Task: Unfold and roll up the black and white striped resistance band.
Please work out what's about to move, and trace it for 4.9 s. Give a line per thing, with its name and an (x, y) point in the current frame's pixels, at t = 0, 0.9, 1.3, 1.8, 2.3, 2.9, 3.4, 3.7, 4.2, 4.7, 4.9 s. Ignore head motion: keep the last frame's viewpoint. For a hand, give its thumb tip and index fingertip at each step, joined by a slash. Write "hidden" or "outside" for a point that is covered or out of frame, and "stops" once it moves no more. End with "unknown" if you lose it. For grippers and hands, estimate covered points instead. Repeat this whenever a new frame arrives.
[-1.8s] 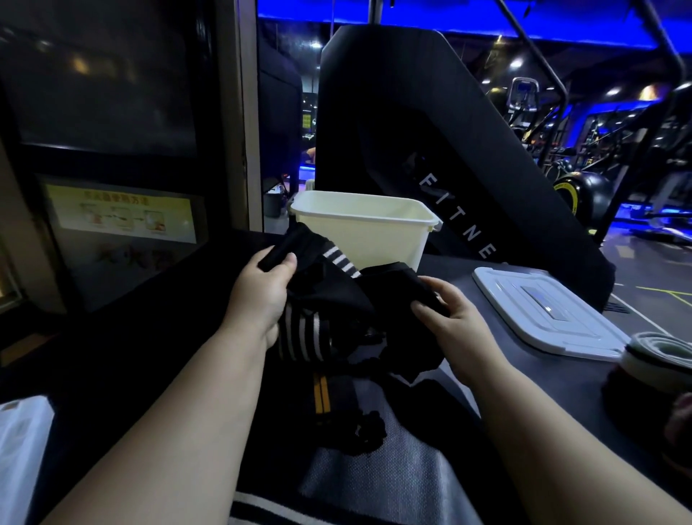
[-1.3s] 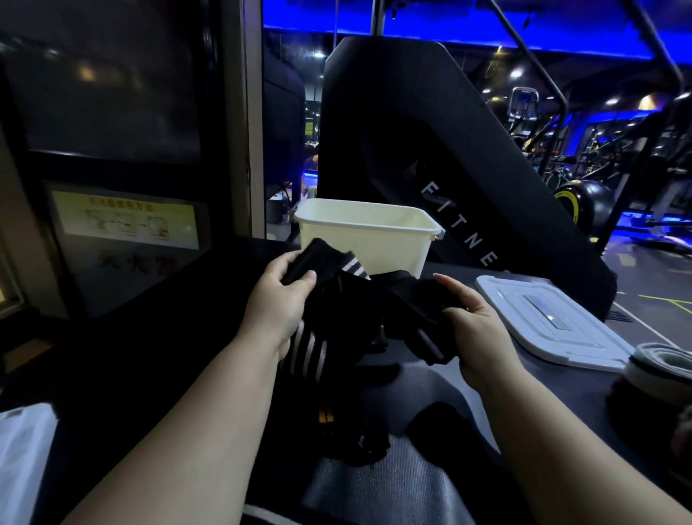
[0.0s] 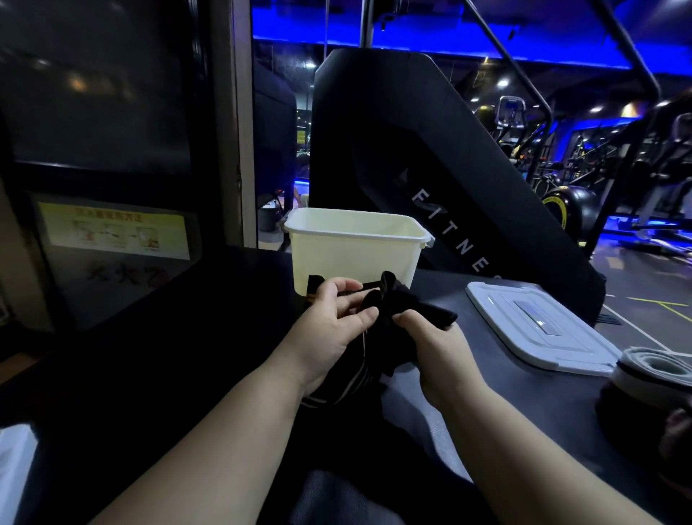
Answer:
black and white striped band: (346, 363) (308, 322) (280, 307) (281, 304) (291, 284) (356, 370) (416, 506) (425, 524) (457, 520) outside outside
bunch of black straps with orange marks: (391, 325) (384, 337) (359, 337) (355, 333) (353, 326) (337, 311) stops
left hand: (371, 308)/(363, 289) (275, 269)/(261, 239) (223, 265)/(225, 246) (229, 264)/(232, 247) (263, 262)/(266, 247) (415, 368)/(401, 317) outside/(502, 502) outside/(513, 511) outside/(480, 490) outside/(511, 507) outside/(498, 518)
right hand: (392, 317)/(387, 315) (417, 310)/(436, 280) (341, 370)/(341, 325) (325, 387)/(332, 332) (331, 341)/(341, 300) (460, 365)/(454, 344) (614, 518)/(626, 482) outside/(674, 516) outside outside outside

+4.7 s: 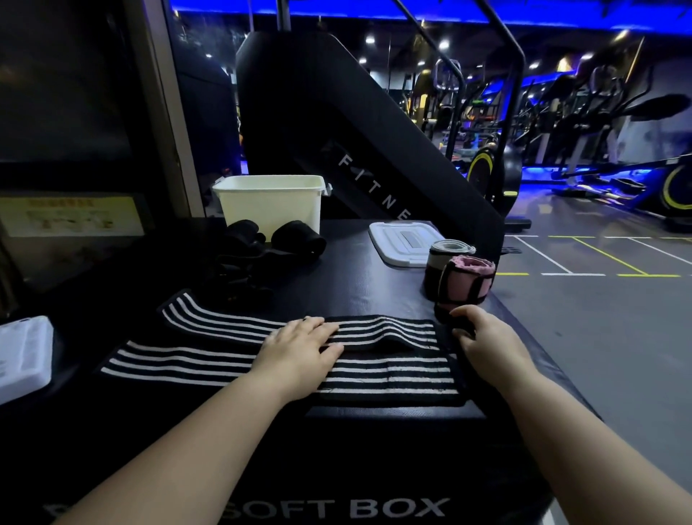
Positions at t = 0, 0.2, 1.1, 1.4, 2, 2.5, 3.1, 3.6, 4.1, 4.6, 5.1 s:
black and white striped band: (303, 332) (286, 338) (293, 331) (292, 330) (291, 332) (292, 330) (283, 338) (290, 337) (302, 326) (306, 307) (291, 370)
left hand: (339, 340)/(336, 318) (335, 342)/(327, 322) (422, 350)/(415, 324) (422, 351)/(417, 326) (414, 348)/(407, 321) (410, 352)/(401, 328) (341, 348)/(338, 323) (297, 328)/(289, 313) (286, 303)/(283, 309) (280, 274)/(270, 295) (281, 341)/(258, 359)
right hand: (454, 332)/(449, 313) (449, 331)/(442, 312) (443, 326)/(460, 328) (477, 332)/(464, 322) (448, 334)/(437, 331) (425, 332)/(422, 330) (414, 335)/(409, 323) (413, 334)/(429, 316) (420, 318)/(437, 306) (417, 289)/(428, 296) (413, 344)/(442, 354)

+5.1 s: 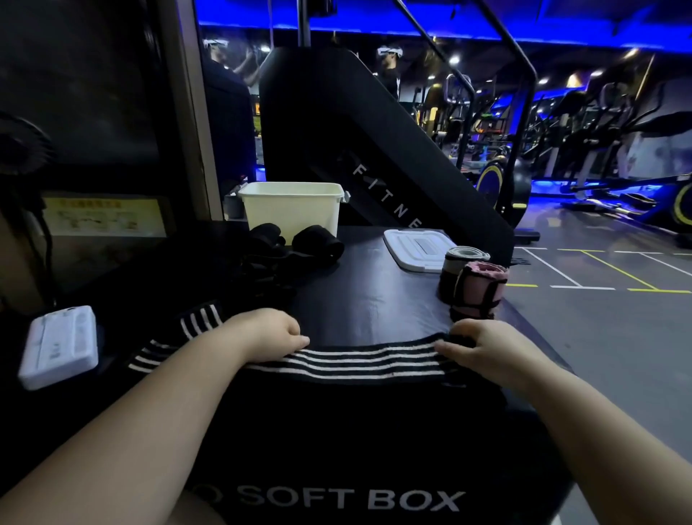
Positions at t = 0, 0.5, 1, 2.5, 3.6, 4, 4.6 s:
black and white striped band: (319, 363) (328, 358) (322, 355) (320, 351) stops
left hand: (309, 335)/(288, 351) (339, 326)/(345, 328) (420, 345)/(430, 336) (485, 390)/(468, 348) (478, 381)/(469, 344) (470, 378)/(462, 339) (485, 392)/(465, 349)
right hand: (434, 342)/(462, 353) (447, 342)/(474, 356) (476, 358)/(492, 359) (490, 345)/(502, 372) (491, 349)/(505, 368) (491, 348)/(506, 367) (496, 354)/(503, 366)

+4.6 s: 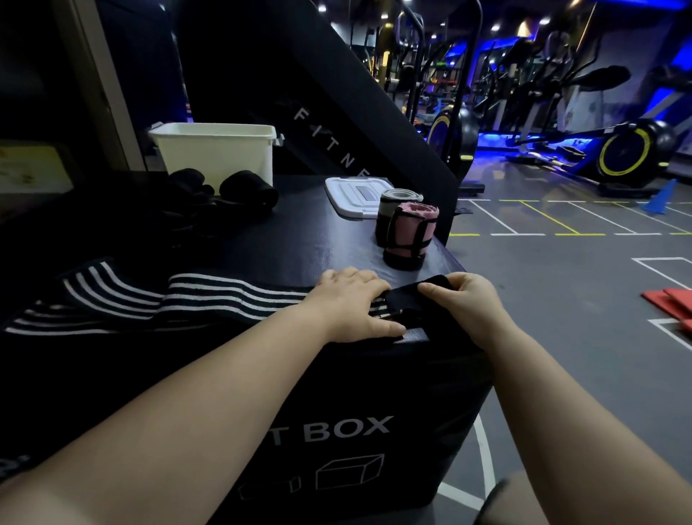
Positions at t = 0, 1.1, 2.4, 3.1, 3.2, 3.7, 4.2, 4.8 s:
black and white striped band: (236, 299) (243, 302) (258, 298) (275, 304) (279, 304) (307, 301) (312, 298) (315, 299)
black and white striped band: (59, 320) (59, 320) (89, 318) (89, 317) (91, 317) (127, 306) (132, 304) (144, 309)
left hand: (405, 322)/(390, 286) (401, 318)/(386, 275) (368, 320)/(353, 286) (340, 316)/(328, 275) (338, 315)/(326, 275) (322, 294)/(315, 273) (306, 290)/(299, 276) (270, 291)/(276, 278)
right hand: (418, 287)/(425, 298) (400, 288)/(422, 269) (364, 289)/(368, 283) (353, 290)/(374, 279) (355, 288)/(375, 277) (376, 287)/(393, 275) (322, 290)/(334, 279) (339, 292)/(346, 272)

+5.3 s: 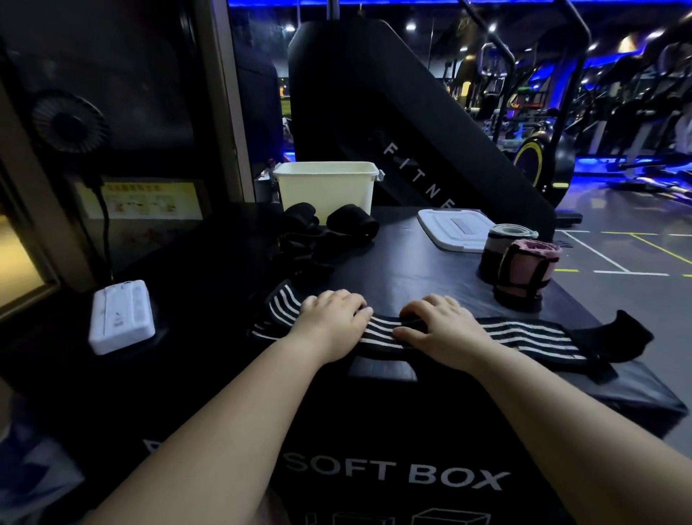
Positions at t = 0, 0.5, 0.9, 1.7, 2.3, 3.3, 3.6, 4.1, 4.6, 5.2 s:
black and white striped band: (427, 334) (421, 335) (420, 333) (438, 322) (462, 330) (446, 326) (426, 303) (417, 296) (420, 297) (423, 285)
left hand: (367, 305)/(364, 303) (355, 310)/(349, 304) (339, 310)/(336, 300) (425, 316)/(398, 317) (431, 312)/(414, 293) (423, 282)/(410, 280) (411, 265)/(400, 268) (402, 260)/(395, 254) (403, 262)/(403, 259) (417, 319)/(424, 302)
right hand: (391, 328)/(398, 314) (388, 328)/(399, 313) (388, 328)/(401, 315) (437, 317)/(469, 320) (458, 318)/(485, 326) (441, 289)/(457, 297) (426, 262)/(439, 267) (414, 260)/(422, 263) (413, 259)/(421, 258) (454, 341)/(443, 319)

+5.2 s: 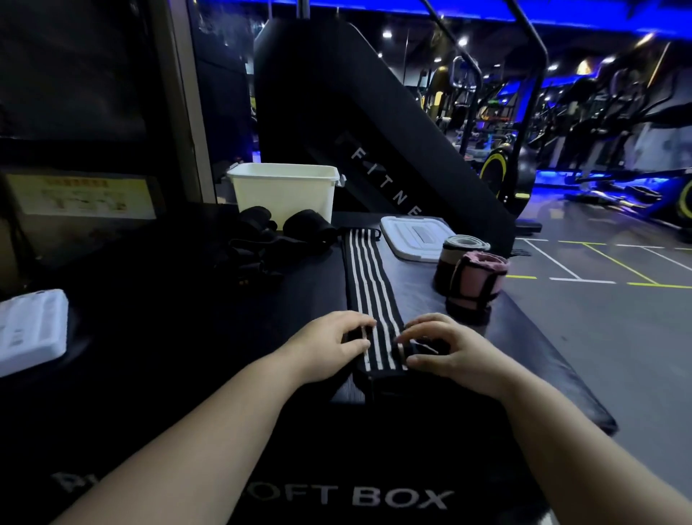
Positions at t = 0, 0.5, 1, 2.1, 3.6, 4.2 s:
black and white striped band: (373, 300) (379, 315) (376, 322) (375, 323) (376, 313) (372, 311)
left hand: (366, 337)/(375, 318) (352, 402)/(394, 378) (387, 395)/(395, 387) (394, 408)/(385, 394) (389, 374)/(394, 368) (384, 348)/(375, 352)
right hand: (403, 361)/(391, 337) (403, 421)/(411, 404) (402, 393)/(426, 417) (404, 407)/(404, 400) (402, 376)/(394, 366) (395, 360)/(397, 362)

